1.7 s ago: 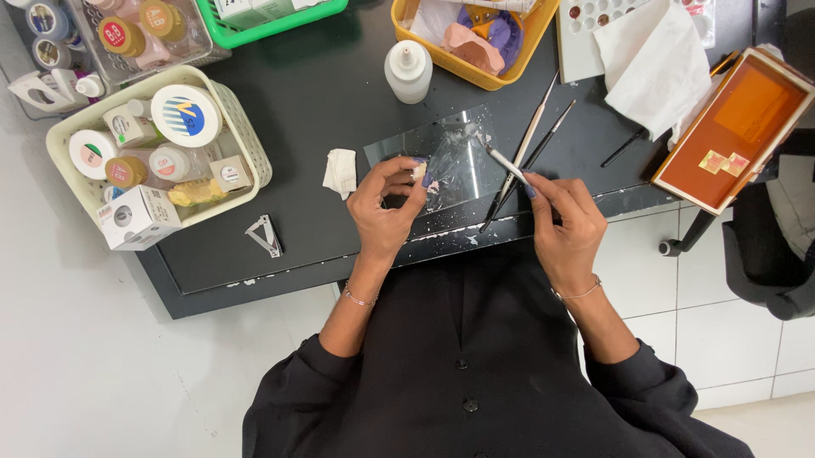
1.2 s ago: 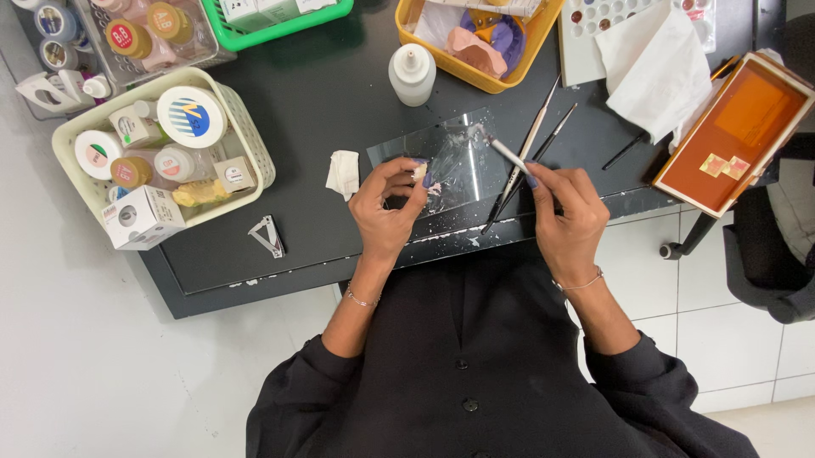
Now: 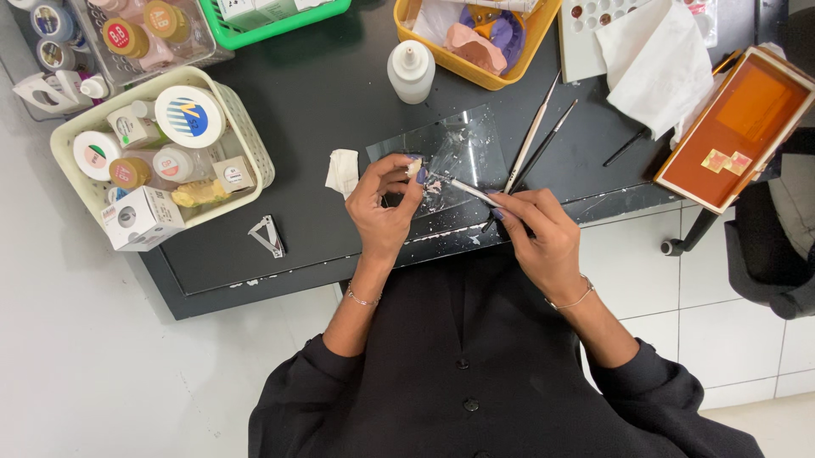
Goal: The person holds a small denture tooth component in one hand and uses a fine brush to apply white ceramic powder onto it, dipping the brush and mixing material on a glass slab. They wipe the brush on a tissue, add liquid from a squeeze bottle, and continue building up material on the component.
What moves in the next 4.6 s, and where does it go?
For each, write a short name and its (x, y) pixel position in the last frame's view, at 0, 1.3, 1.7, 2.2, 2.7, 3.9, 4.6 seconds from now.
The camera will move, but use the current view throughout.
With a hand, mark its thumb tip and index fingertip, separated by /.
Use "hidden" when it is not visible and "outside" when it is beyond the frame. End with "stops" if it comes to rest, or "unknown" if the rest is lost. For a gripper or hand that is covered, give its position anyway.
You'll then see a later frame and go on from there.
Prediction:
small denture tooth component: (414, 167) (415, 163) (417, 161) (417, 164) (442, 190) (437, 186) (449, 199)
white-handled fine brush: (490, 201) (496, 200) (522, 160) (520, 167) (491, 211) (507, 209) (496, 212)
left hand: (419, 173)/(409, 158) (421, 170)/(411, 154) (420, 169)/(410, 153) (422, 170)/(412, 154) (444, 192)/(436, 178) (443, 188)/(433, 178) (456, 200)/(444, 189)
right hand: (501, 208)/(497, 192) (509, 205)/(502, 188) (532, 167)/(526, 151) (533, 173)/(524, 156) (500, 215)/(494, 200) (521, 216)/(515, 197) (510, 215)/(503, 200)

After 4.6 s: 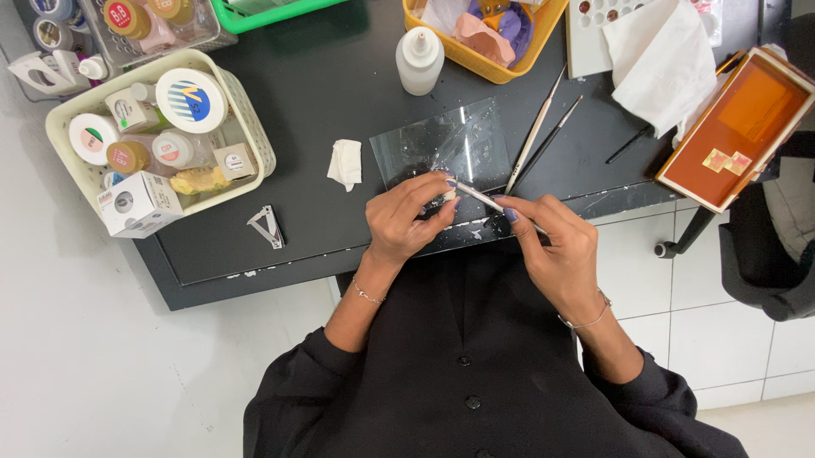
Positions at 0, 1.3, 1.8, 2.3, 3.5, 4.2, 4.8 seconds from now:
small denture tooth component: (450, 193) (422, 167) stops
white-handled fine brush: (497, 207) (505, 206) (486, 199) (497, 192) (501, 176) (498, 184) (499, 189)
left hand: (457, 195)/(445, 184) (428, 174)/(417, 160) stops
right hand: (511, 211)/(504, 196) (511, 210)/(506, 194) (499, 206)/(492, 189) (505, 197)/(500, 179) (507, 186)/(501, 171) (507, 194)/(499, 177) (510, 199)/(501, 183)

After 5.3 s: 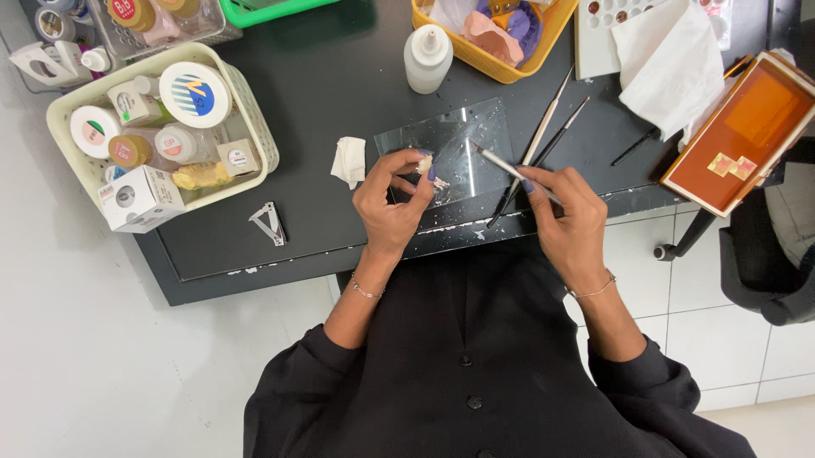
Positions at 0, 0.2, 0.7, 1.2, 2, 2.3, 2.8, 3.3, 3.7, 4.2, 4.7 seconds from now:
white-handled fine brush: (521, 177) (503, 195) (523, 171) (536, 159) (510, 207) (517, 208) (519, 201) (516, 206) (482, 224) (492, 213) (472, 233)
right hand: (529, 183)/(523, 167) (512, 197)/(507, 182) (533, 179)/(528, 163) (543, 170)/(540, 153) (519, 215)/(516, 196) (521, 216)/(520, 195) (522, 214)/(521, 190) (519, 220)/(518, 193) (487, 240)/(481, 209) (493, 226)/(491, 199) (478, 244)/(470, 218)

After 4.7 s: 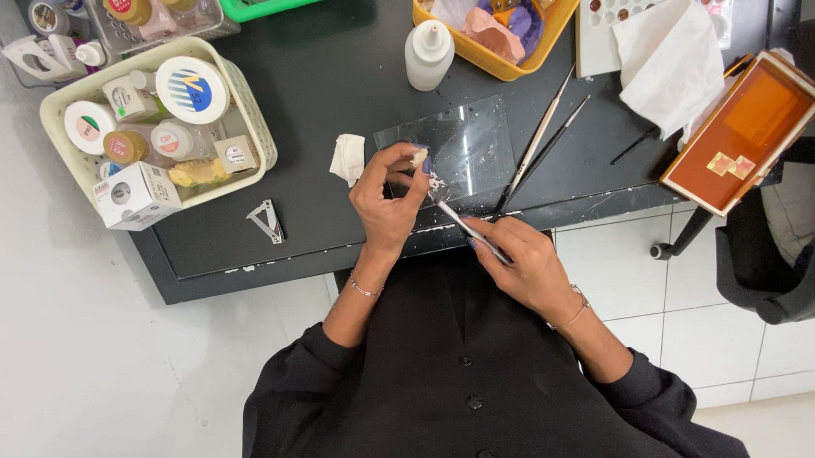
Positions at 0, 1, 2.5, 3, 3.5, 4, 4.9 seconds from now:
white-handled fine brush: (471, 232) (465, 231) (476, 216) (478, 222) (482, 217) (487, 206) (498, 201)
right hand: (477, 242)/(469, 217) (468, 240)/(460, 214) (479, 229)/(471, 203) (484, 232)/(477, 206) (487, 228)/(480, 205) (489, 220)/(485, 194) (503, 219)/(499, 194)

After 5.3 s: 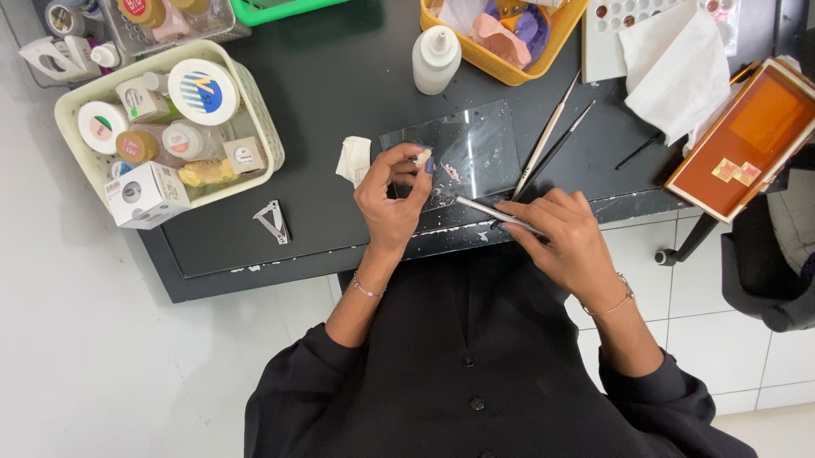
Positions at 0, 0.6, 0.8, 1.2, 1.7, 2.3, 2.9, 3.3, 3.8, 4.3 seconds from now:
small denture tooth component: (423, 158) (425, 158) (425, 157) (424, 158) (426, 162) (437, 164) (452, 130) stops
white-handled fine brush: (497, 214) (494, 209) (498, 202) (495, 201) (535, 165) (522, 153) (557, 125) (569, 96) stops
left hand: (429, 163)/(418, 148) (430, 165)/(419, 148) (429, 165)/(418, 148) (428, 166)/(417, 149) (430, 168)/(419, 151) (440, 170)/(434, 151) (457, 132)/(451, 119) (457, 136)/(451, 123) (461, 137)/(457, 124) (462, 136)/(458, 121)
right hand: (507, 227)/(504, 203) (500, 222)/(498, 200) (500, 219)/(499, 198) (500, 217)/(496, 196) (540, 176)/(547, 165) (529, 164)/(535, 154) (570, 164)/(574, 154) (581, 166)/(582, 157) (580, 162)/(585, 149) (576, 161)/(579, 148)

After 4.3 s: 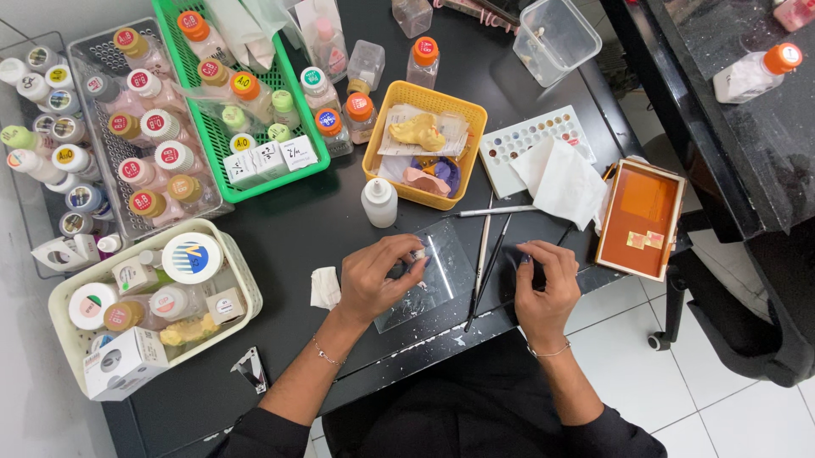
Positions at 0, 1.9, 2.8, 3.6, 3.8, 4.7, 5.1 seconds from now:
white-handled fine brush: (497, 210) (497, 210) (497, 210) (496, 212) (529, 206) (545, 269) (535, 269)
right hand: (527, 260)/(525, 249) outside (492, 228)/(510, 224) (487, 216)/(487, 204) (522, 213)/(539, 203) (525, 253)/(519, 238) (510, 245)/(514, 223)

